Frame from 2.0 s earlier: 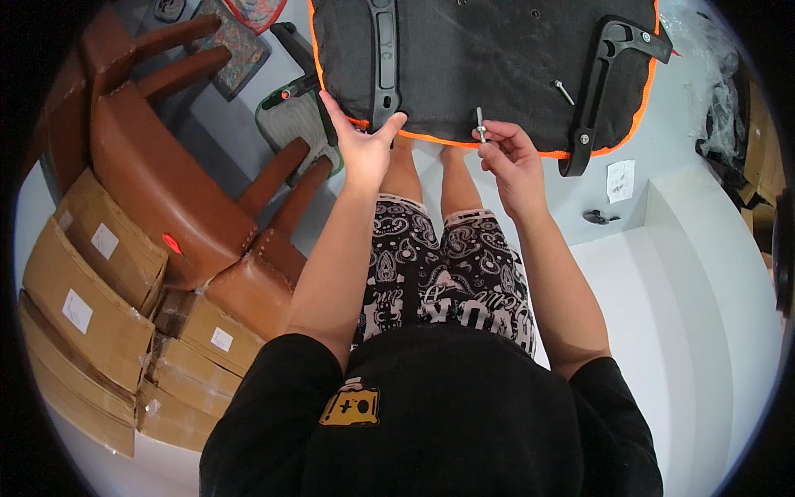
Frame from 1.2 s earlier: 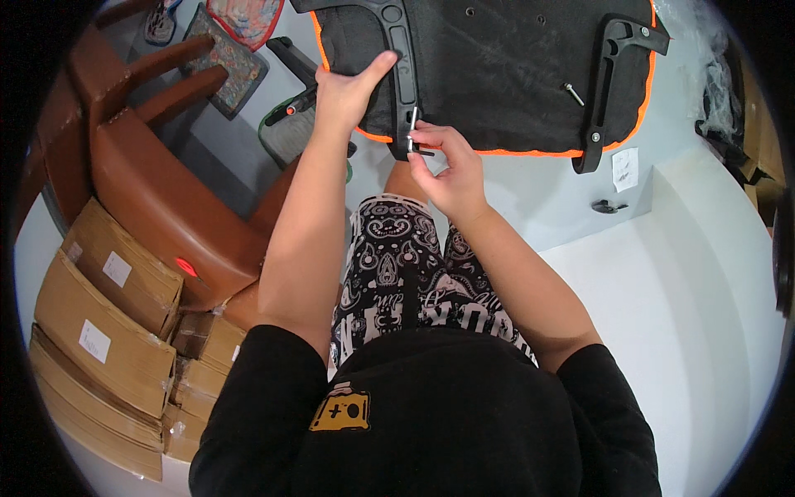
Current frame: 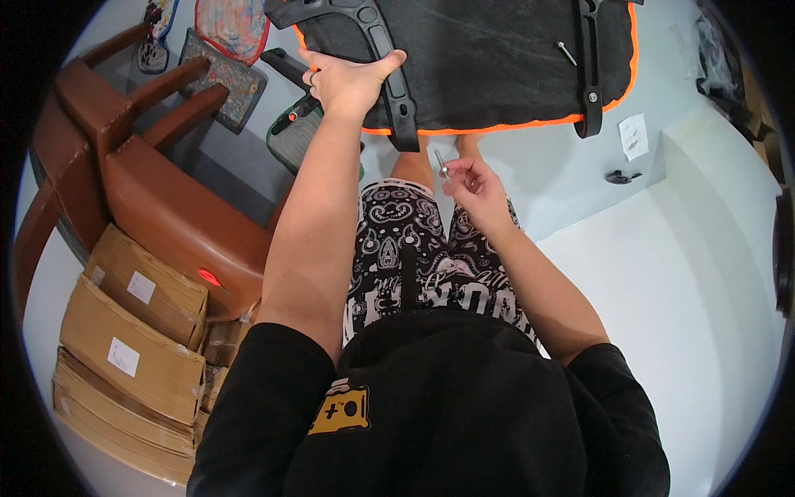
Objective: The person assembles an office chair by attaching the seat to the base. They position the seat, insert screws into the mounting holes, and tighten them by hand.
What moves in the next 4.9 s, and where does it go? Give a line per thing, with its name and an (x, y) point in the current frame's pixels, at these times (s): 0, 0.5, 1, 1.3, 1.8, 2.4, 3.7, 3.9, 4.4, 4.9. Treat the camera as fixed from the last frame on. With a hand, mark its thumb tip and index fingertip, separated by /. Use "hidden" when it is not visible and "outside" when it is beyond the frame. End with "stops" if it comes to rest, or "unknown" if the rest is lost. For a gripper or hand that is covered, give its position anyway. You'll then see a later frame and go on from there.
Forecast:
black chair seat with orange trim: (475, 35) (474, 34) (467, 22) (462, 35) (473, 46) (479, 41) (504, 29) (508, 29) (512, 31) (514, 34)
black plastic armrest: (379, 40) (381, 34) (362, 28) (357, 36) (373, 60) (383, 57) (408, 53) (411, 53) (415, 51) (417, 54)
silver screw: (441, 163) (434, 154) (456, 153) (451, 154) (427, 134) (399, 108) hidden hidden hidden (430, 108)
metal hex key: (448, 179) (437, 170) (457, 172) (455, 170) (433, 150) hidden (417, 124) (404, 104) (429, 91) (439, 118)
left hand: (402, 61)/(295, 59) (407, 51)/(294, 58) (387, 43)/(283, 58) (381, 49)/(280, 60) (378, 40)/(283, 47) (387, 30)/(291, 37) (416, 28)/(324, 25) (419, 26)/(324, 20) stops
right hand: (446, 183)/(445, 167) (430, 178)/(435, 161) (454, 178)/(458, 160) (449, 180)/(454, 161) (428, 157)/(432, 141) (399, 124)/(402, 111) (418, 132)/(421, 109) (415, 111)/(419, 93) (425, 93)/(420, 75) (445, 122)/(447, 115)

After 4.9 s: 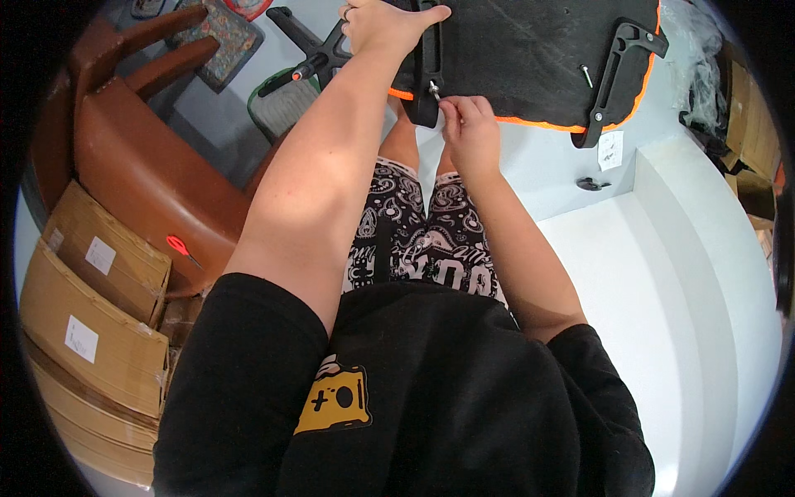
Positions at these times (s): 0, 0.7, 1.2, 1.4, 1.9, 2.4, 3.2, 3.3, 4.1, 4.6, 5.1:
black chair seat with orange trim: (527, 34) (518, 41) (514, 43) (509, 34) (499, 6) (503, 9) outside outside outside outside outside
black plastic armrest: (431, 35) (425, 31) (424, 34) (414, 26) (387, 3) outside outside outside outside outside outside
silver screw: (432, 87) (433, 87) (433, 88) (424, 88) (399, 98) (398, 94) (428, 63) stops
metal hex key: (439, 98) (441, 85) (443, 76) (433, 75) (411, 91) (406, 89) (446, 54) stops
left hand: (445, 9)/outside (439, 13)/outside (437, 15)/(346, 1) (427, 20)/(328, 7) (410, 21)/(305, 14) (410, 21)/(307, 5) outside outside outside outside outside
right hand: (445, 102)/(447, 96) (414, 82)/(427, 72) (439, 80)/(447, 66) (433, 80)/(439, 68) (419, 94)/(425, 79) (418, 98)/(415, 84) (416, 104)/(413, 108) (423, 100)/(417, 106) (425, 106)/(420, 111) (425, 115)/(418, 115) (550, 94)/(555, 86)

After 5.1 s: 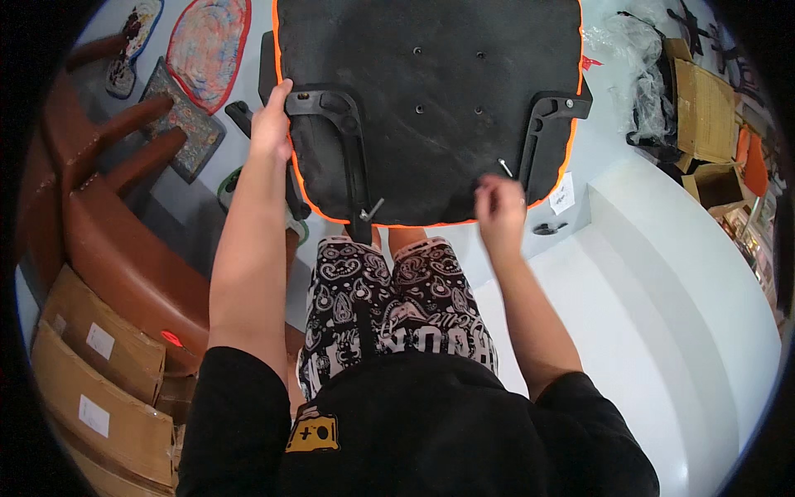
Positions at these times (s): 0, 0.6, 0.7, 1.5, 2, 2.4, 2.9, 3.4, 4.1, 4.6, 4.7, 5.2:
black chair seat with orange trim: (430, 84) (439, 88) (439, 85) (438, 70) (427, 61) (429, 63) (435, 65) (433, 65) (433, 65) (429, 65) stops
black plastic armrest: (348, 117) (363, 112) (359, 108) (371, 127) (366, 133) (387, 136) (396, 131) stops
silver screw: (506, 168) (347, 86) (323, 82) hidden hidden (354, 82) (361, 75) hidden hidden hidden hidden hidden
left hand: (290, 82)/(298, 95) (306, 75)/(314, 82) (307, 75)/(315, 81) (322, 77)/(328, 81) (331, 70)/(338, 81) (341, 64)/(348, 75) (340, 59)/(351, 75) (332, 58)/(350, 74) (338, 59)/(361, 70) (336, 58)/(357, 69) stops
right hand: (477, 194)/(481, 185) (364, 88)/(360, 75) (340, 85)/(333, 72) (333, 94)/(334, 88) (336, 95)/(353, 78) (346, 88)/(370, 70) (357, 86)/(379, 66) (357, 78)/(374, 63) (366, 75)/(389, 63) (367, 77)/(392, 68) (361, 77)/(388, 66) (361, 71)/(386, 64)

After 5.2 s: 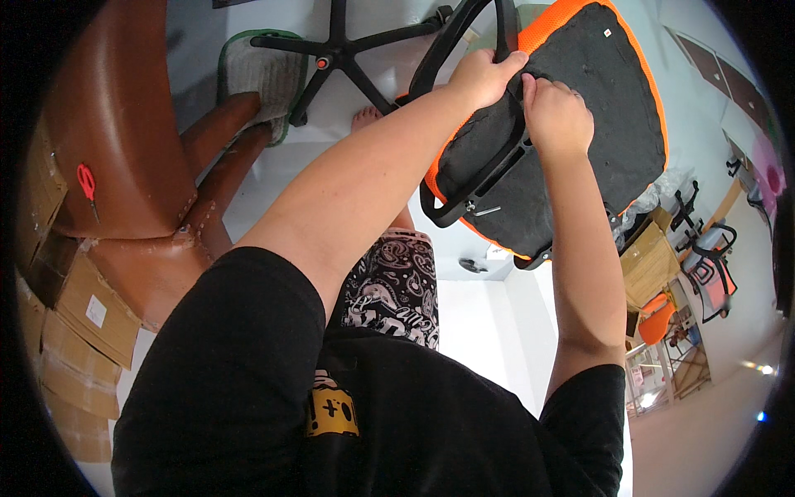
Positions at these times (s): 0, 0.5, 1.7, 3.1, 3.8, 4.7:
black chair seat with orange trim: (569, 133) (568, 133) (538, 148) (544, 139) (553, 148) (544, 140)
black plastic armrest: (499, 140) (499, 142) (494, 112) (518, 101) (534, 108) (527, 107)
silver screw: (470, 205) (470, 205) (445, 189) hidden hidden hidden
metal hex key: (487, 211) (487, 211) (451, 201) hidden hidden hidden
left hand: (525, 55)/(506, 67) (526, 56)/(506, 67) (430, 179)/(407, 113) (422, 102)/(442, 95) (462, 109)/(448, 100) (468, 179)/(432, 116)
right hand: (529, 84)/(542, 96) (528, 82)/(539, 93) (441, 182)/(455, 190) (461, 196)/(464, 179) (476, 147)/(488, 135) (488, 185)/(474, 176)

